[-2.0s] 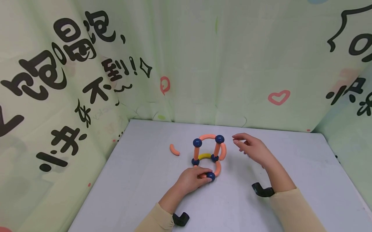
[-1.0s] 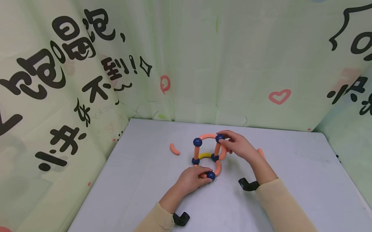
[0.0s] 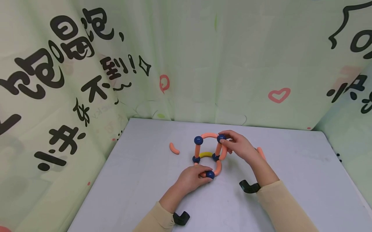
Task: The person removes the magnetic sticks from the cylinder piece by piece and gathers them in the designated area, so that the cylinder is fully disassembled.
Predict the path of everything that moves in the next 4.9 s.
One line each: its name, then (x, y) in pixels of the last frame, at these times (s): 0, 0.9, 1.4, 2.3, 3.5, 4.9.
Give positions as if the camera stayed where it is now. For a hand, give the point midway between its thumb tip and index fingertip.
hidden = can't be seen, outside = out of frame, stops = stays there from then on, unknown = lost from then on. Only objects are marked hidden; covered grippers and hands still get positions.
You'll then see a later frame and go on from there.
curved pink magnetic stick: (224, 151) (225, 153) (224, 154) (224, 159) (218, 164) (214, 164)
dark blue magnetic ball: (221, 139) (224, 140) (225, 142) (228, 146) (226, 155) (224, 156)
straight pink magnetic stick: (218, 150) (221, 151) (221, 152) hidden (223, 164) (222, 165)
curved pink magnetic stick: (210, 135) (213, 134) (215, 135) (219, 137) (223, 142) (224, 141)
left hand: (217, 174) (215, 173) (214, 173) (212, 171) (207, 167) (220, 159)
right hand: (223, 136) (227, 138) (228, 139) (230, 144) (230, 152) (228, 152)

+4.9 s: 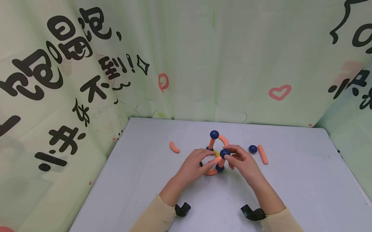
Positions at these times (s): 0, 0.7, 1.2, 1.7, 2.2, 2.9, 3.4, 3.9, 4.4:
curved pink magnetic stick: (213, 162) (214, 160) (214, 159) (209, 160) (198, 158) (180, 158) (179, 146) stops
left hand: (220, 158) (224, 158) (224, 158) (220, 158) (208, 156) (189, 156) (184, 152) (186, 151) (188, 150)

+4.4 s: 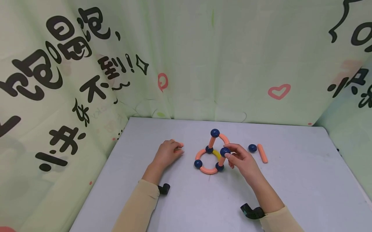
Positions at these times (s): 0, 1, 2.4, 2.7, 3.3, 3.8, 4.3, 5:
left hand: (188, 149) (214, 128) (223, 132) stops
right hand: (229, 149) (228, 148) (231, 140) (230, 138) stops

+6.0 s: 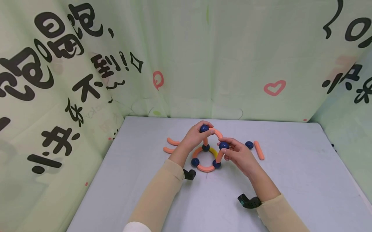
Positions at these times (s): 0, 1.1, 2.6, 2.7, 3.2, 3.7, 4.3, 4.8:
dark blue magnetic ball: (224, 146) (221, 145) (223, 144) (222, 144) (221, 145) (222, 143) (235, 136) (253, 133)
right hand: (224, 143) (222, 143) (223, 141) (223, 142) (222, 143) (222, 142) (236, 133) (255, 131)

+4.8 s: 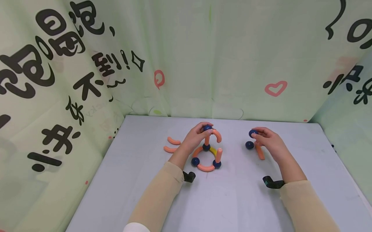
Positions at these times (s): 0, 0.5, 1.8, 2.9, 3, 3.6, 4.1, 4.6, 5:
dark blue magnetic ball: (253, 133) (266, 139) (266, 143) stops
straight pink magnetic stick: (219, 155) (219, 155) (219, 155) (219, 156) (219, 155) (219, 155) (220, 154) (221, 153) (229, 149)
right hand: (255, 131) (268, 137) (271, 135) (220, 158) (220, 159) (220, 159) (220, 157) (223, 156) (231, 152)

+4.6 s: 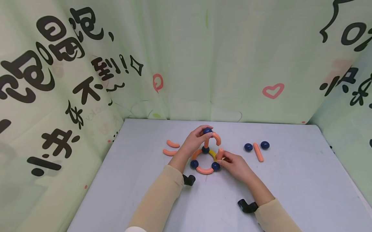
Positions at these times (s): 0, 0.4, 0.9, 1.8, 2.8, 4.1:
straight pink magnetic stick: (220, 155) (228, 151) (237, 152) (241, 155) hidden hidden
right hand: (221, 158) (229, 154) (242, 153) (247, 157) (222, 135) (215, 134)

